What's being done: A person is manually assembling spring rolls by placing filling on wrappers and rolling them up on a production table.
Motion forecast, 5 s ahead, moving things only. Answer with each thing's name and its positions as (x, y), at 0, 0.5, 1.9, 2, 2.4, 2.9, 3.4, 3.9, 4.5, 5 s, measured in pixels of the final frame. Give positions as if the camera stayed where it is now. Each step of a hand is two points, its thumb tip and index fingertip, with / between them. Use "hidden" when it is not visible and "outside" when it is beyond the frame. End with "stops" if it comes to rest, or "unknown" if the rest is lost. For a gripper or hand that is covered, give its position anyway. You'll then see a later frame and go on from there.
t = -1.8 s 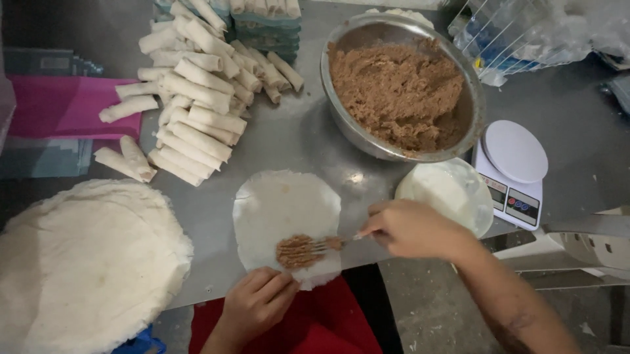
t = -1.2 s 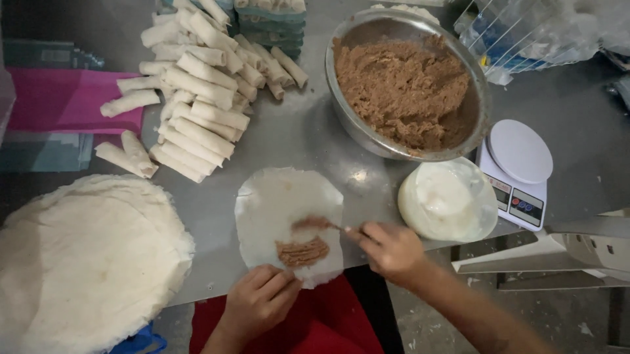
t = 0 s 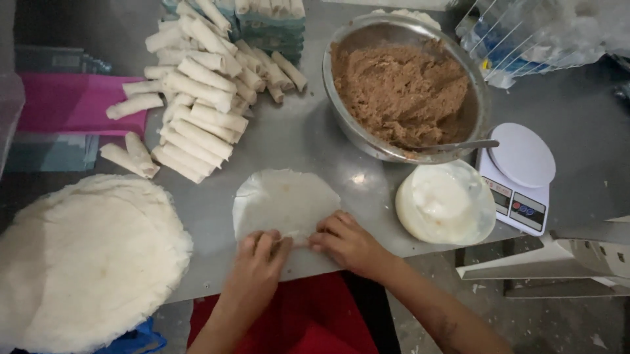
spring roll wrapper: (288, 218) (288, 217) (287, 209) (288, 206) (289, 199) (297, 251) (299, 244) (298, 245) (299, 245) (284, 224)
left hand: (278, 257)/(289, 240) (274, 255)/(267, 238) (287, 231)/(287, 225) (287, 219)/(285, 219) (281, 219)/(286, 208) (280, 267)/(292, 251) (281, 260)/(290, 249) (281, 259)/(285, 253) (282, 257)/(283, 256) (247, 238)/(268, 217)
right hand: (314, 247)/(313, 240) (321, 237)/(320, 230) (303, 230)/(305, 224) (302, 221)/(305, 219) (299, 217)/(302, 211) (310, 267)/(310, 250) (386, 218)/(409, 203) (299, 281)/(291, 223) (310, 268)/(302, 221) (299, 235)/(291, 219)

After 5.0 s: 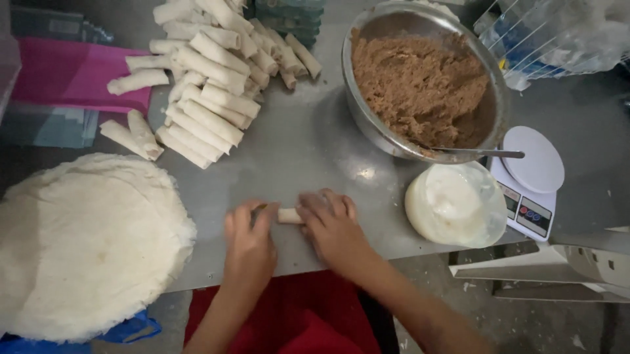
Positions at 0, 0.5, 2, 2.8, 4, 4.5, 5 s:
metal fork: (476, 151) (476, 151) (476, 151) (471, 111) (326, 242) (330, 231) (329, 217)
spring roll wrapper: (292, 215) (284, 191) (218, 81) stops
spring roll wrapper: hidden hidden (288, 183) (289, 218) (290, 211) stops
left hand: (253, 228)/(277, 207) (241, 249)/(270, 238) (250, 209)/(270, 190) (300, 282)/(304, 266) (300, 274)/(292, 264) (302, 275)/(300, 269) (303, 277)/(301, 269)
right hand: (306, 227)/(299, 211) (282, 183)/(286, 157) (341, 177)/(318, 174) (512, 140)/(504, 134) (372, 244)/(345, 241) (364, 232)/(342, 229) (370, 227)/(340, 215)

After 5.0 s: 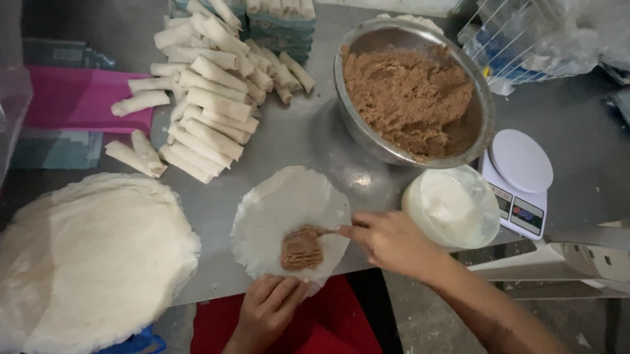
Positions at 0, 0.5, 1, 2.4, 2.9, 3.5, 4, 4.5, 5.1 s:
metal fork: (330, 232) (461, 151) (465, 164) stops
spring roll wrapper: (291, 227) (289, 224) (291, 224) (294, 210) (293, 203) (294, 211) (305, 240) stops
left hand: (306, 292)/(305, 285) (294, 270)/(296, 259) (285, 266)/(301, 253) (283, 241)/(296, 232) (288, 219)/(289, 218) (275, 232)/(287, 217) (285, 253)/(296, 243) (285, 262)/(288, 253) (278, 254)/(285, 244)
right hand: (369, 239)/(340, 228) (447, 159)/(437, 154) (314, 259)/(312, 254) (313, 241)/(311, 232) (308, 219)/(311, 218) (308, 225)/(306, 219) (369, 232)/(369, 221) (308, 279)/(300, 227) (317, 256)/(314, 221)

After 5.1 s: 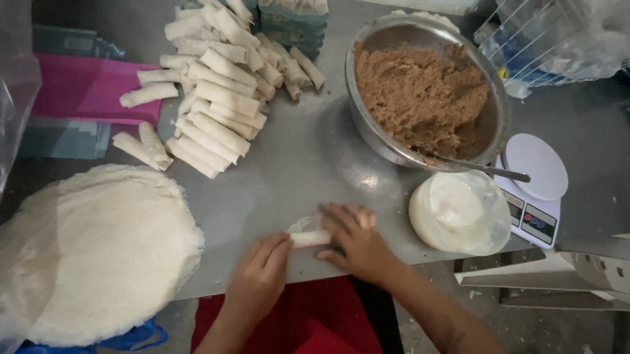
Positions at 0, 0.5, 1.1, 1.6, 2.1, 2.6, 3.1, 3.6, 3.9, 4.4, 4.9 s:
metal fork: (479, 166) (479, 166) (479, 166) (479, 166) (479, 166) (437, 88) (404, 154) (353, 253) (352, 253) (360, 241) (346, 221)
spring roll wrapper: (308, 237) (310, 229) (220, 77) stops
spring roll wrapper: hidden hidden hidden (222, 231) (311, 209) (303, 232) stops
left hand: (283, 251)/(290, 241) (290, 241)/(304, 228) (214, 236)/(186, 204) (198, 252)/(211, 248) (282, 255)/(293, 240) (304, 282)/(311, 266) (301, 291)/(306, 278) (304, 287)/(301, 280) (298, 288)/(295, 284) (305, 283)/(304, 286) (308, 283)/(306, 286)
right hand: (322, 254)/(320, 218) (310, 229)/(304, 228) (250, 85)/(251, 89) (245, 238)/(229, 188) (404, 191)/(384, 185) (457, 98)/(458, 105) (435, 164)/(414, 163) (395, 257)/(364, 251) (400, 256)/(371, 252) (393, 240)/(369, 242) (376, 233)/(371, 227)

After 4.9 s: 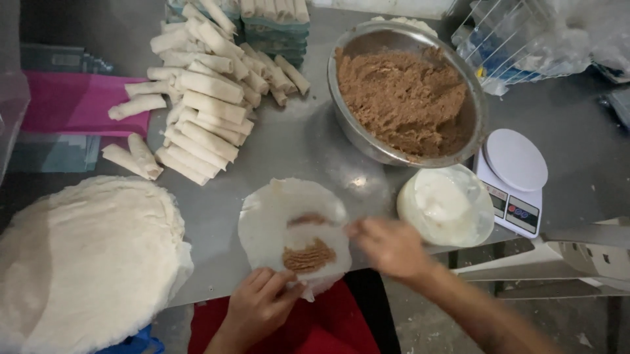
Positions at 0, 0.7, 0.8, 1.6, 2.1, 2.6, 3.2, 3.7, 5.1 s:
metal fork: (335, 223) (459, 165) stops
spring roll wrapper: (294, 236) (293, 226) (295, 227) (292, 226) (291, 224) (291, 220) (291, 213) (300, 245) (287, 228)
left hand: (301, 286)/(299, 288) (294, 260)/(305, 250) (296, 266)/(305, 256) (263, 264)/(267, 244) (294, 264)/(302, 250) (289, 243)/(294, 240) (286, 241)/(295, 232) (274, 272)/(295, 245) (267, 238)/(280, 225)
right hand: (365, 233)/(361, 228) (316, 259)/(311, 245) (319, 261)/(316, 251) (329, 255)/(320, 235) (314, 257)/(309, 247) (305, 241)/(304, 231) (308, 233)/(302, 227) (317, 258)/(315, 250) (304, 250)/(290, 231)

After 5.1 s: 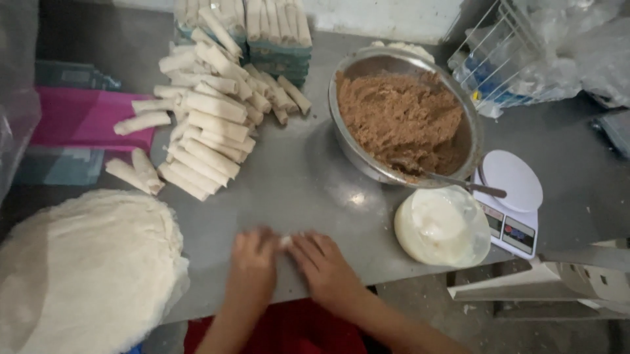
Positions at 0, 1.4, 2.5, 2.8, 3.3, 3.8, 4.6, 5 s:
spring roll wrapper: (286, 241) (282, 228) (222, 90) stops
spring roll wrapper: hidden hidden (221, 254) (266, 257) (273, 259) (263, 244) (261, 244) (257, 254)
left hand: (267, 250)/(280, 238) (259, 259)/(270, 234) (256, 267)/(258, 257) (285, 268)/(286, 255) (275, 337)/(272, 332) (255, 293)/(239, 284) (249, 294)/(253, 298) (228, 293)/(182, 269)
right hand: (303, 263)/(289, 243) (279, 235)/(269, 228) (252, 231)/(257, 234) (292, 238)/(302, 220) (296, 307)/(296, 300) (260, 308)/(259, 289) (257, 298)/(254, 288) (284, 208)/(288, 196)

